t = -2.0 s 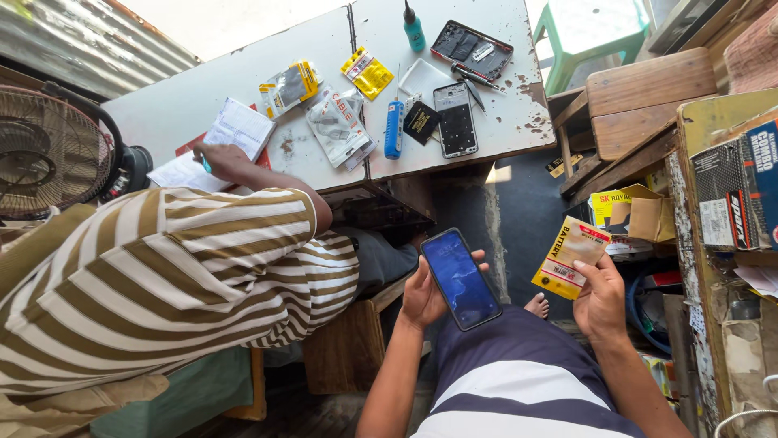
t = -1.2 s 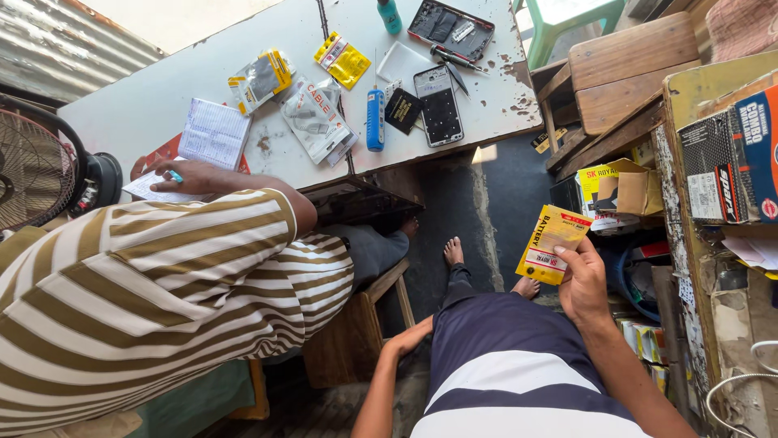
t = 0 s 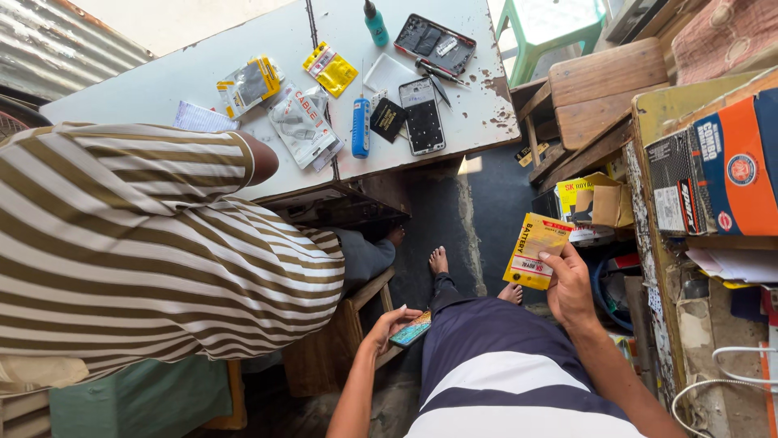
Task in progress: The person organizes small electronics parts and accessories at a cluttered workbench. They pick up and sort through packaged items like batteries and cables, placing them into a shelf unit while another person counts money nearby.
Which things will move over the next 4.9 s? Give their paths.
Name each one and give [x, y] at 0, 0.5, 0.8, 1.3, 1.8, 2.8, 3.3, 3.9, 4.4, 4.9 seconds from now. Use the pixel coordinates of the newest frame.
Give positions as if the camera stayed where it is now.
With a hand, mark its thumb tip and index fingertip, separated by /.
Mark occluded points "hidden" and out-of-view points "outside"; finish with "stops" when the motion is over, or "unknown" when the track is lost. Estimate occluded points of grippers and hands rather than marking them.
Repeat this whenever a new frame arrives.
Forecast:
yellow battery packet: [537, 252] [496, 223] [416, 143] [333, 75] [337, 78] [348, 175] [345, 164] [344, 181] [337, 164] [352, 153]
small yellow battery pouch: [329, 69] [329, 69] [329, 69] [343, 90] [325, 98] [362, 186] [356, 176] [355, 190] [351, 172] hidden
yellow and white package with clear window: [249, 86] [249, 86] [249, 86] [249, 86] [249, 86] [249, 63] [317, 40] stops
stack of white and yellow battery packets: hidden hidden hidden hidden hidden [236, 75] [236, 75] [236, 61] [256, 45] [354, 95]
left hand: [408, 306]/[421, 313] [413, 266]/[416, 271] [388, 255]/[401, 255] [368, 256]/[383, 249] [332, 138]/[324, 132] [337, 162]/[351, 150] [332, 149]/[344, 140] [331, 167]/[341, 156] [326, 151]/[330, 138] [368, 134]/[360, 127]
right hand: [546, 254]/[542, 239] [502, 221]/[501, 206] [415, 139]/[419, 125] [341, 75]/[342, 59] [337, 79]/[322, 48] [289, 92]/[263, 49] [292, 91]/[272, 56] [273, 72]/[264, 61] [299, 65]/[289, 51] [390, 118]/[385, 105]

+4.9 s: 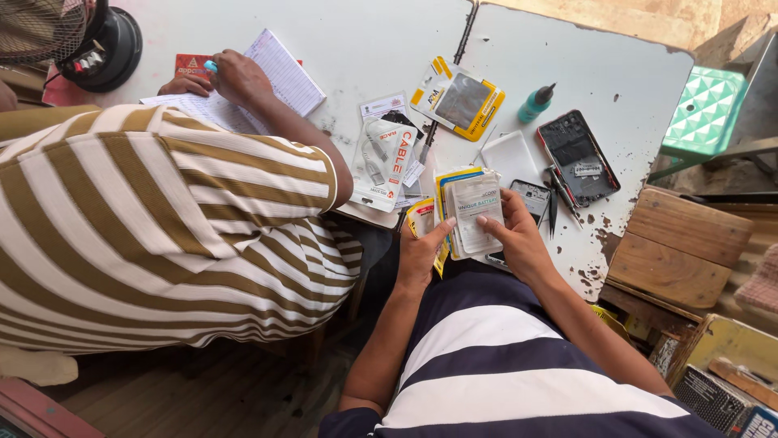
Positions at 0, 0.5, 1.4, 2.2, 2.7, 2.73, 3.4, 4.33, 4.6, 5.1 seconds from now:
yellow battery packet: [424, 227] [424, 236] [428, 239] [419, 242] [425, 261] [425, 260] hidden hidden hidden hidden
stack of white and yellow battery packets: [472, 213] [489, 225] [491, 221] [470, 224] [479, 244] [480, 243] [448, 256] stops
left hand: [451, 222]/[446, 203] [452, 232]/[448, 214] [456, 235]/[453, 217] [448, 237]/[440, 216] [445, 261]/[440, 232] [445, 259]/[440, 232] [451, 245]/[464, 227] [451, 248]/[465, 235] [455, 255]/[470, 245] [451, 251]/[465, 229]
right hand: [482, 219]/[484, 193] [510, 228]/[512, 206] [508, 222]/[508, 205] [482, 227]/[484, 205] [490, 251]/[478, 228] [491, 250]/[477, 226] [463, 305]/[437, 217] [468, 298]/[435, 217] [468, 305]/[435, 224] [468, 305]/[448, 216]

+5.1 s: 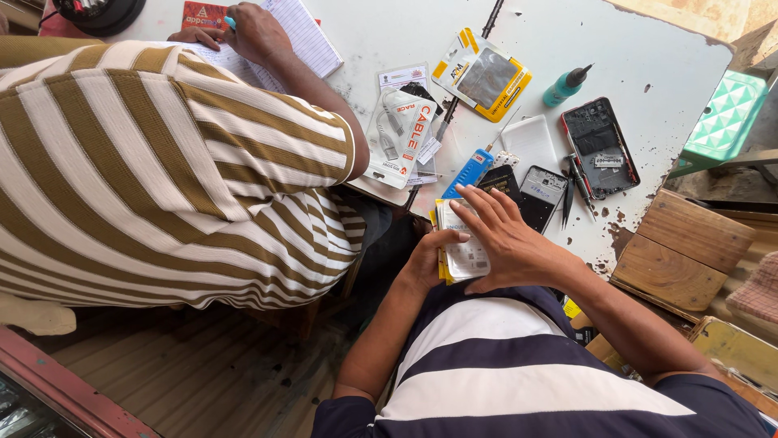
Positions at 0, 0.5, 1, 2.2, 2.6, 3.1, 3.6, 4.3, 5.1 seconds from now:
stack of white and yellow battery packets: [461, 241] [458, 206] [455, 203] [477, 208] [461, 203] [457, 215] [452, 194] [453, 207] [458, 205]
left hand: [460, 234]/[475, 214] [469, 215]/[440, 159] [459, 212]/[432, 152] [466, 207]/[447, 195] [453, 198]/[441, 192] [453, 204]/[437, 194] [472, 199]/[462, 179] [470, 211]/[459, 183] [471, 216]/[462, 188]
right hand: [472, 290]/[462, 198] [469, 251]/[488, 174] [485, 208]/[483, 184] [503, 204]/[501, 184] [471, 243]/[491, 170] [484, 215]/[475, 191] [468, 224]/[473, 201] [474, 238]/[473, 204] [472, 248]/[476, 205]

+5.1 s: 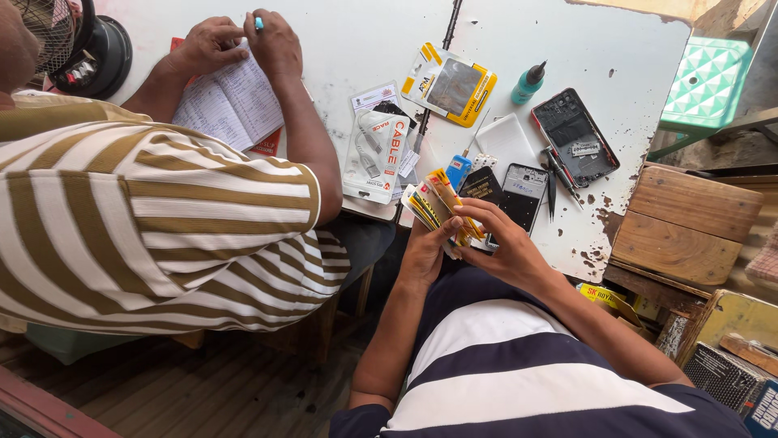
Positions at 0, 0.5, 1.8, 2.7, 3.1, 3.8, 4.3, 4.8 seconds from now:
right hand: [460, 252]/[456, 209] [465, 247]/[459, 206] [494, 228]/[471, 206] [459, 255]/[456, 220] [460, 256]/[456, 220] [472, 236]/[465, 210] [464, 248]/[461, 213] [473, 239]/[468, 209]

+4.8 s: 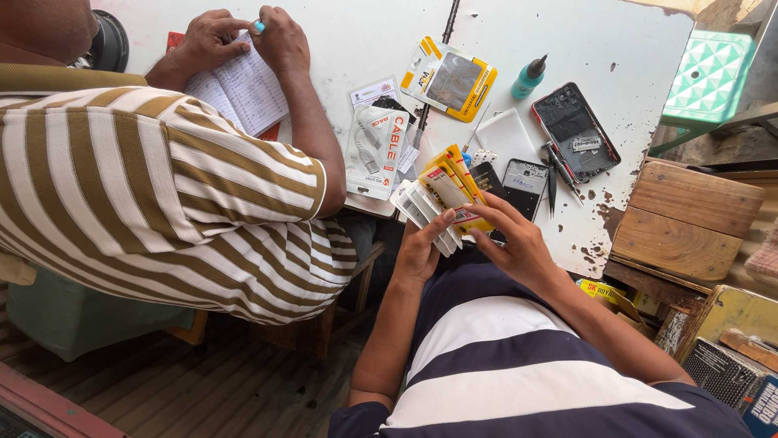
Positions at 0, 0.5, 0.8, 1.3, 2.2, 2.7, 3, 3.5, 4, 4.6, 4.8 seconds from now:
stack of white and yellow battery packets: [442, 201] [442, 199] [441, 200] [440, 202] [448, 200] [446, 199] [448, 197] [452, 196] [479, 188] [461, 210] [460, 207]
left hand: [449, 214]/[446, 190] [454, 214]/[446, 188] [455, 214]/[446, 187] [450, 210]/[446, 190] [441, 217]/[444, 195] [458, 208]/[447, 187] [454, 208]/[446, 186] [443, 207]/[447, 190] [417, 216]/[415, 180] [458, 223]/[457, 212] [456, 221]/[454, 208]
right hand: [473, 235]/[468, 205] [471, 234]/[465, 205] [463, 244]/[463, 208] [477, 231]/[468, 208] [486, 222]/[479, 206] [456, 252]/[469, 212] [467, 239]/[473, 212] [477, 224]/[474, 206] [496, 212]/[494, 183] [484, 223]/[477, 199] [482, 221]/[478, 197]

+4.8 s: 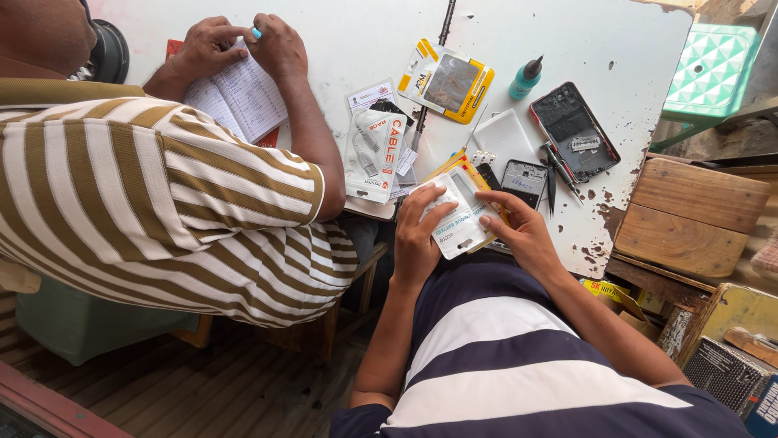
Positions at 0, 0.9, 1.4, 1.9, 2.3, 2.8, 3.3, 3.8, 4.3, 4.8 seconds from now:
stack of white and yellow battery packets: [458, 208] [450, 209] [454, 252] [443, 257] [455, 251] [509, 322] [580, 414] outside outside outside
left hand: [455, 222]/[453, 209] [434, 210]/[402, 186] [456, 247]/[457, 222] [446, 250]/[449, 226] [462, 248]/[458, 223] [518, 314]/[516, 294] [565, 403]/[571, 379] [604, 431]/[623, 421] [585, 368]/[584, 371] [578, 354]/[577, 360]
right hand: [481, 221]/[477, 197] [471, 229]/[478, 189] [471, 220]/[455, 196] [490, 210]/[467, 192] [469, 249]/[489, 212] [512, 347]/[528, 320] outside/[603, 428] outside outside outside

